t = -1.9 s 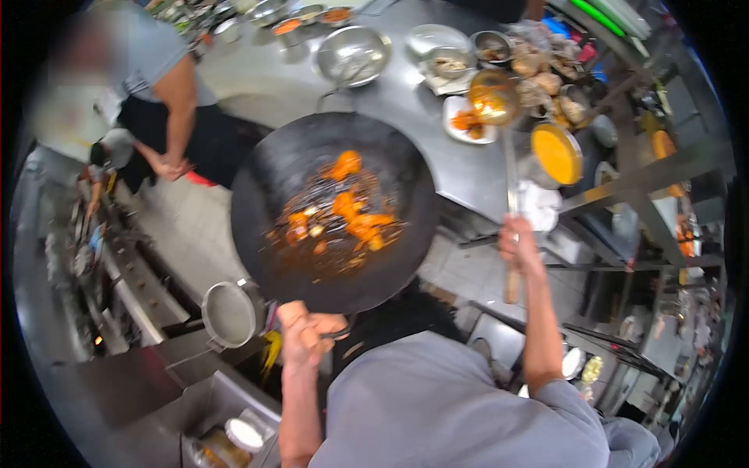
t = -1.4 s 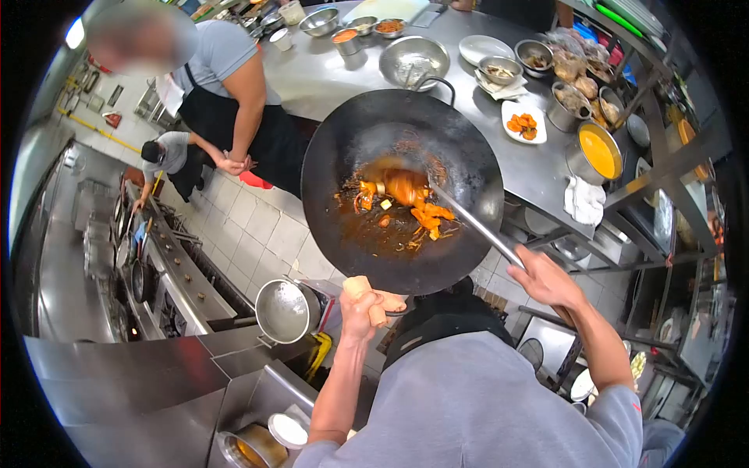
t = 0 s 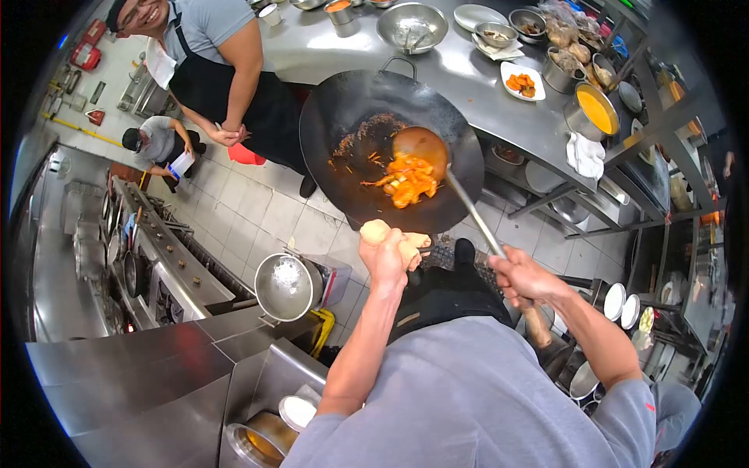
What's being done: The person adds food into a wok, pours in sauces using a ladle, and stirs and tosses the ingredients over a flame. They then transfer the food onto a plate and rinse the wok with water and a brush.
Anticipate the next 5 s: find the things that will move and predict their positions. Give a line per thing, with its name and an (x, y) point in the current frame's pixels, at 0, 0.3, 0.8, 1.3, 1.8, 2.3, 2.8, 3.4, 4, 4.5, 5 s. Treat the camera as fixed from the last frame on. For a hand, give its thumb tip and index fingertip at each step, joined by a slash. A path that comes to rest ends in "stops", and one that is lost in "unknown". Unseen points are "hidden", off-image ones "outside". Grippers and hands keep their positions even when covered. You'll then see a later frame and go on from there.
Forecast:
large black wok: (391, 152) (394, 168) (411, 169) (438, 149) (433, 136) (426, 138) (425, 144) (421, 147) (421, 138) (419, 128) (413, 123)
steel ladle with wooden grip: (463, 200) (427, 230) (427, 232) (523, 144) (550, 105) (551, 111) (558, 108) (564, 107) (566, 111) (565, 108) (559, 106)
folded orange cloth: (393, 241) (389, 253) (393, 253) (407, 240) (407, 236) (403, 238) (400, 244) (394, 247) (397, 240) (397, 226) (396, 223)
left hand: (400, 229)/(394, 226) (394, 240)/(388, 237) (397, 238)/(393, 238) (411, 226)/(424, 235) (413, 225)/(424, 231) (408, 232)/(407, 225) (401, 233)/(404, 233) (394, 236)/(396, 236) (395, 229)/(392, 228) (400, 218)/(397, 213) (400, 215)/(393, 212)
right hand: (494, 255)/(502, 263) (465, 279)/(467, 292) (477, 278)/(473, 294) (561, 204)/(558, 216) (548, 147)/(553, 153) (557, 154)/(561, 156) (570, 153)/(574, 151) (583, 156)/(587, 154) (577, 160)/(580, 162) (575, 156)/(581, 159) (582, 160)/(581, 173)

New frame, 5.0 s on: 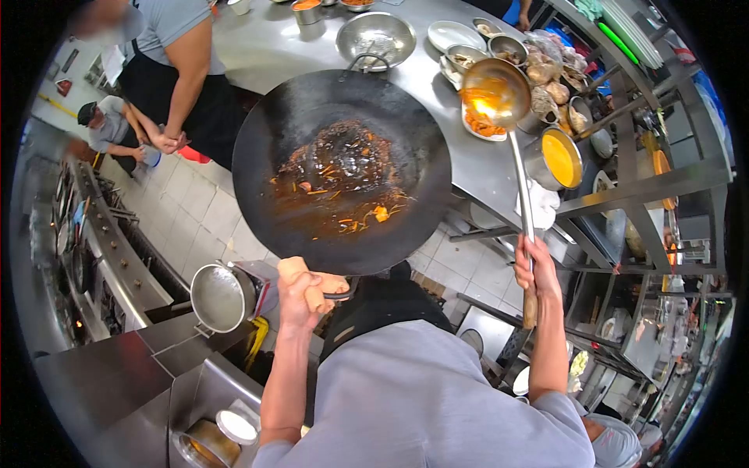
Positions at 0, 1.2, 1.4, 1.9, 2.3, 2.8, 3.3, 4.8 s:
large black wok: (342, 172) (318, 203) (310, 207) (312, 228) (305, 238) (311, 240) (359, 177) (409, 100)
steel ladle with wooden grip: (517, 166) (406, 268) (426, 246) (356, 323) (401, 289) (352, 304) (527, 157) (523, 149)
folded orange cloth: (310, 282) (291, 302) (294, 308) (300, 316) (294, 320) (292, 330) (313, 290) (379, 199)
left hand: (315, 275)/(309, 270) (296, 295)/(291, 287) (298, 300)/(290, 298) (300, 307)/(293, 299) (299, 310)/(291, 303) (295, 319)/(292, 312) (320, 279)/(321, 278) (383, 185)/(381, 186)
right hand: (528, 230)/(523, 242) (463, 320)/(477, 312) (450, 319)/(464, 319) (406, 364)/(400, 379) (429, 348)/(437, 356) (416, 354)/(407, 372) (530, 207)/(533, 212) (532, 205)/(536, 209)

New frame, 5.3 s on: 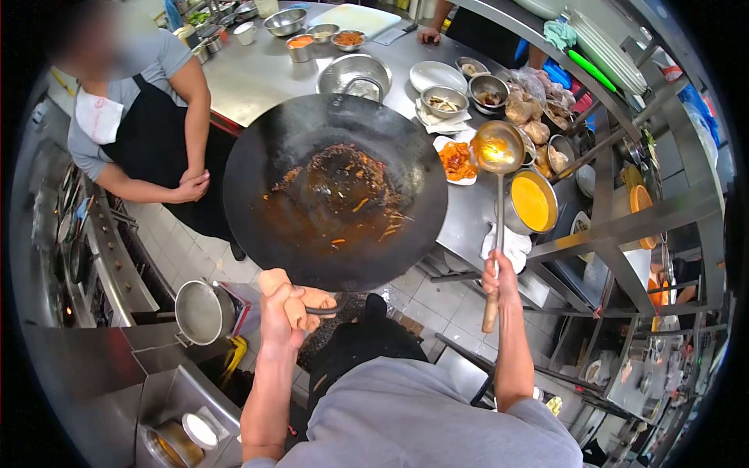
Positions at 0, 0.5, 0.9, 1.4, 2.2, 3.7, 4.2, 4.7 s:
large black wok: (335, 193) (221, 334) outside outside outside outside outside outside
steel ladle with wooden grip: (500, 204) (441, 215) (204, 326) outside outside outside outside outside
folded orange cloth: (294, 298) (261, 414) outside outside outside outside outside outside
left hand: (297, 290)/(295, 282) (256, 407)/(248, 397) outside outside outside outside outside outside
right hand: (497, 247)/(492, 254) (472, 310)/(449, 294) (316, 383)/(313, 354) outside outside outside outside outside

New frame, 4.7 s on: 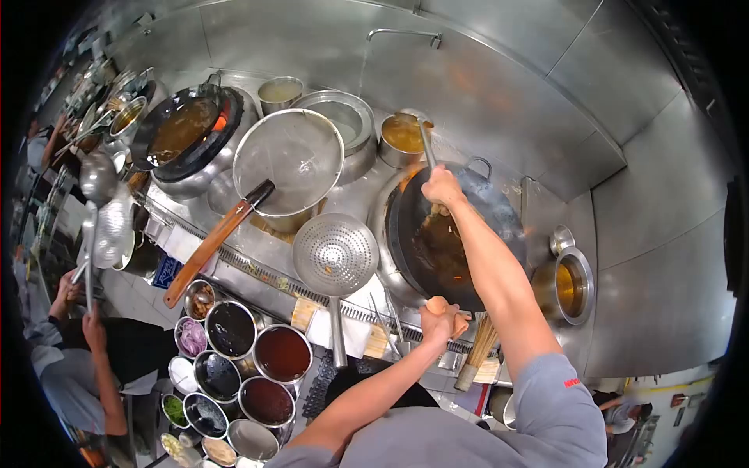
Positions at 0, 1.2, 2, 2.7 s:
large black wok: (459, 236) (469, 249) stops
steel ladle with wooden grip: (426, 147) (508, 239) (505, 308) (495, 318)
folded orange cloth: (447, 315) (446, 312) (383, 344) (466, 375)
left hand: (456, 302)/(446, 302) (455, 301)/(444, 299) (391, 350)/(372, 332) (480, 357)/(474, 358)
right hand: (430, 178)/(434, 173) (539, 245)/(518, 247) (498, 376)/(500, 363) (493, 365)/(495, 355)

